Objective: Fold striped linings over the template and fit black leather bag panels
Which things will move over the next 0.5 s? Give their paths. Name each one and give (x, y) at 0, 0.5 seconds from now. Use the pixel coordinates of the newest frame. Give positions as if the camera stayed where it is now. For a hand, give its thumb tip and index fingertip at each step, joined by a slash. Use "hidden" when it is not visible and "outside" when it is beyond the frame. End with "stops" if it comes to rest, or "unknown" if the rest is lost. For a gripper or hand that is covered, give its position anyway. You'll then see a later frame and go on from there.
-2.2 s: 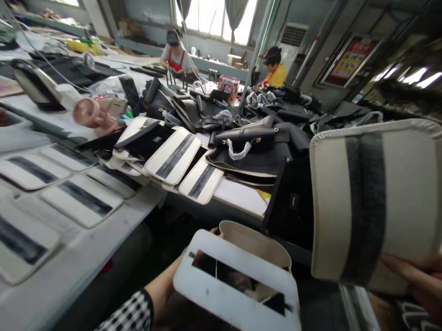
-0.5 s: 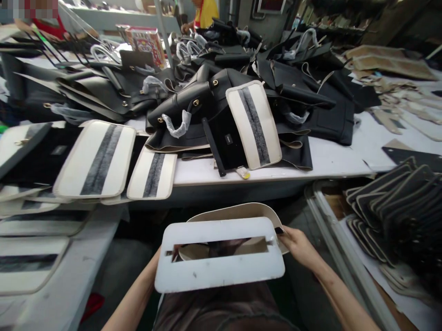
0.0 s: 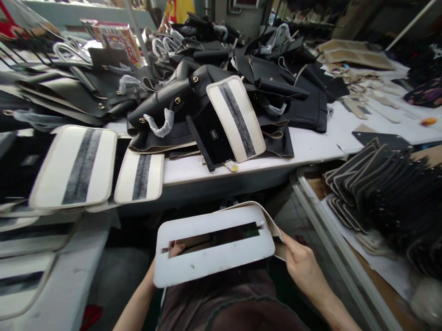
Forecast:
black leather bag panel with beige inside: (259, 213) (240, 206)
left hand: (184, 243)/(183, 244) (168, 239)/(170, 235)
right hand: (287, 246)/(274, 228) (281, 233)/(271, 217)

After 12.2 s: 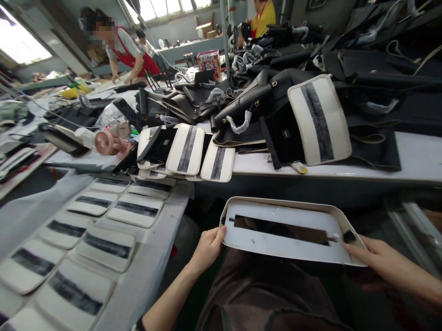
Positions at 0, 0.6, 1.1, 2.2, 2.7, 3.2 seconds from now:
white slotted plastic template: (283, 233) (274, 233) (275, 233) (287, 237) stops
black leather bag panel with beige inside: (287, 204) (277, 202) (277, 202) (288, 204) stops
left hand: (225, 228)/(221, 245) (228, 225)/(220, 239) (233, 228)/(222, 221) (230, 225)/(224, 215) (227, 221)/(231, 227) (226, 221)/(230, 227)
right hand: (339, 242)/(337, 242) (345, 250)/(337, 245) (348, 248)/(337, 240) unknown

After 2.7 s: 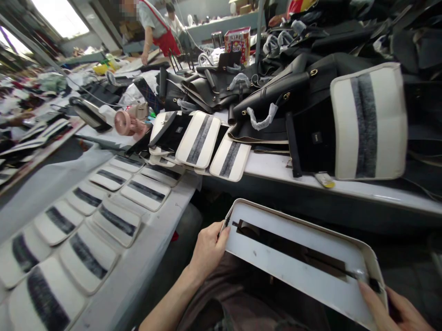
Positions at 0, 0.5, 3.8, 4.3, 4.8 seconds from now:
white slotted plastic template: (296, 257) (294, 258) (270, 258) (266, 256) (242, 253)
black leather bag panel with beige inside: (303, 222) (302, 222) (227, 216) stops
left hand: (229, 227)/(233, 234) (229, 227)/(232, 233) (227, 214)/(232, 214) (228, 213)/(237, 212) (225, 212)/(242, 211)

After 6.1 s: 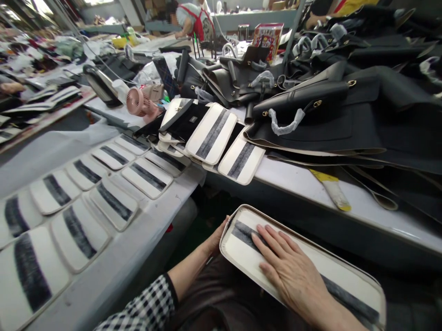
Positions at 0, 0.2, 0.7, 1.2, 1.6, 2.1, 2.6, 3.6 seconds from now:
black leather bag panel with beige inside: (297, 235) (304, 240) (309, 240) (311, 243) (317, 244) (319, 249) (318, 249) (315, 245)
cream striped lining with black pocket: (300, 271) (303, 272) (307, 274) (307, 276) (309, 278) (312, 281) (314, 280) (314, 285)
left hand: (232, 215)/(254, 227) (231, 216)/(252, 227) (232, 223)/(234, 219) (233, 225)/(228, 229) (233, 227)/(231, 232) (238, 225)/(231, 232) (241, 227)/(229, 225) (244, 231)/(244, 204)
right hand: (261, 262)/(252, 237) (254, 259)/(250, 233) (245, 252)/(242, 225) (245, 252)/(243, 225) unknown

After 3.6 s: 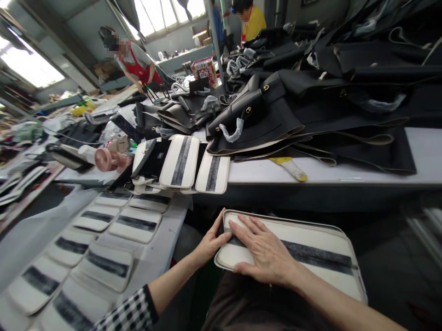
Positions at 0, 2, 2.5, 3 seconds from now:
cream striped lining with black pocket: (290, 252) (292, 243) (286, 244) (281, 244)
left hand: (228, 233)/(224, 210) (343, 285)/(368, 273) (342, 285)/(365, 275) (340, 284)/(357, 269)

